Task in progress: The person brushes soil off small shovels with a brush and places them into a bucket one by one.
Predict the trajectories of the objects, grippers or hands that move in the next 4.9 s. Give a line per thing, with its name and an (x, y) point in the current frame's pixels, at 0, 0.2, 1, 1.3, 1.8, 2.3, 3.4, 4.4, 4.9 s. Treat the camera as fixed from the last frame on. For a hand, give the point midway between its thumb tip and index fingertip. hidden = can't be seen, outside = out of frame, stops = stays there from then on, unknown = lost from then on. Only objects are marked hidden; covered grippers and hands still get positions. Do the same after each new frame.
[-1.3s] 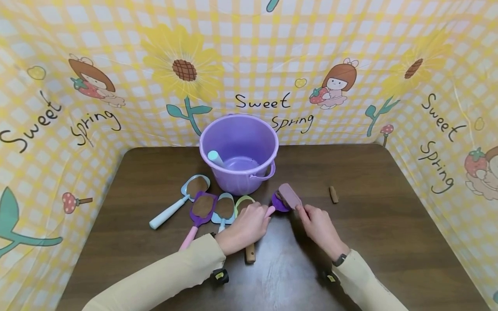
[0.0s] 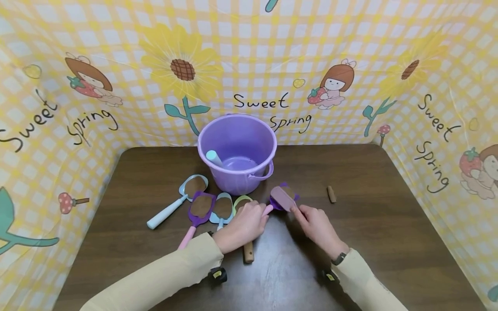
pink cleaning brush: (286, 200) (288, 200) (291, 196) (291, 196) (287, 197) (291, 196) (293, 196) (302, 192) (291, 200)
right hand: (289, 213) (291, 213) (293, 209) (294, 210) (291, 211) (295, 208) (296, 209) (303, 205) (294, 211)

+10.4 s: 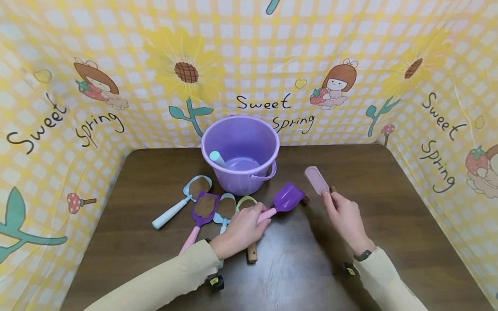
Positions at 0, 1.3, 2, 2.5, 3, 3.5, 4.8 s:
pink cleaning brush: (318, 183) (292, 200) (295, 197) (291, 199) (300, 192) (302, 192) (307, 191)
right hand: (316, 200) (295, 214) (296, 213) (295, 214) (298, 210) (298, 210) (306, 206)

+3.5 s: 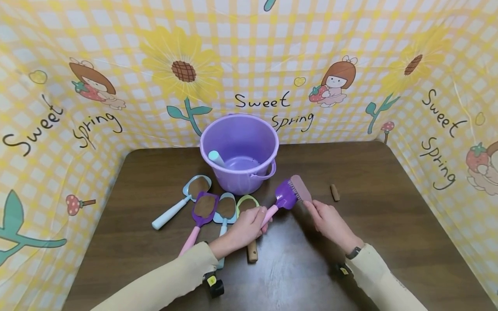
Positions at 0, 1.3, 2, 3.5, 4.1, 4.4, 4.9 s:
pink cleaning brush: (302, 191) (307, 189) (304, 189) (315, 189) (309, 193) stops
purple shovel with pink handle: (281, 202) (281, 201) (283, 204) (284, 199) (262, 158) (241, 152) (235, 163)
left hand: (260, 213) (260, 215) (262, 216) (262, 210) (239, 170) (221, 159) (227, 157)
right hand: (298, 209) (306, 205) (306, 205) (314, 205) (309, 210) stops

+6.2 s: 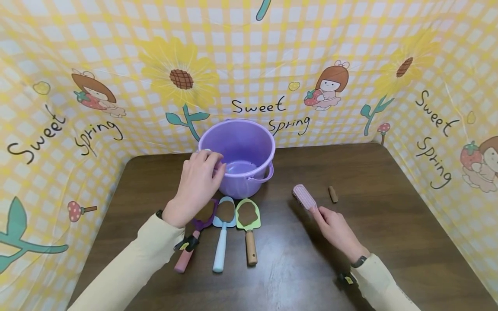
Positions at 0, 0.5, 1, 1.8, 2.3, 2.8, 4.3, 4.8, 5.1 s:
pink cleaning brush: (306, 198) (304, 198) (302, 200) (303, 203) (301, 205) (299, 204) (274, 211) (280, 205) (280, 205)
green shovel with wooden handle: (249, 226) (249, 226) (249, 226) (249, 223) (253, 225) (261, 220) (262, 215) stops
left hand: (217, 163) (224, 188) (240, 225) (250, 243) (246, 240) (246, 231) (248, 219) stops
right hand: (304, 214) (302, 215) (301, 216) (302, 218) (300, 220) (299, 219) (277, 224) (283, 221) (282, 220)

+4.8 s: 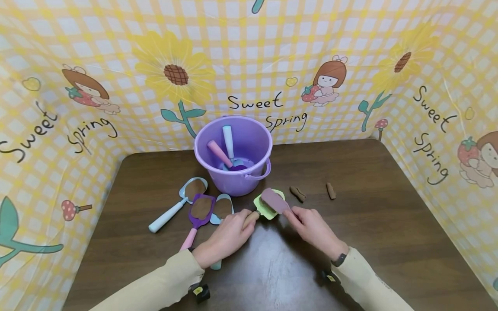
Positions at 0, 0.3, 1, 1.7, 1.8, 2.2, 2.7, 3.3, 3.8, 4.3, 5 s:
pink cleaning brush: (277, 203) (277, 203) (275, 203) (286, 194) (284, 195) (285, 195) (286, 191) (293, 192) (272, 207) (275, 203) (278, 200)
right hand: (281, 218) (279, 217) (277, 217) (286, 210) (285, 212) (285, 212) (286, 208) (292, 207) (276, 219) (279, 216) (281, 214)

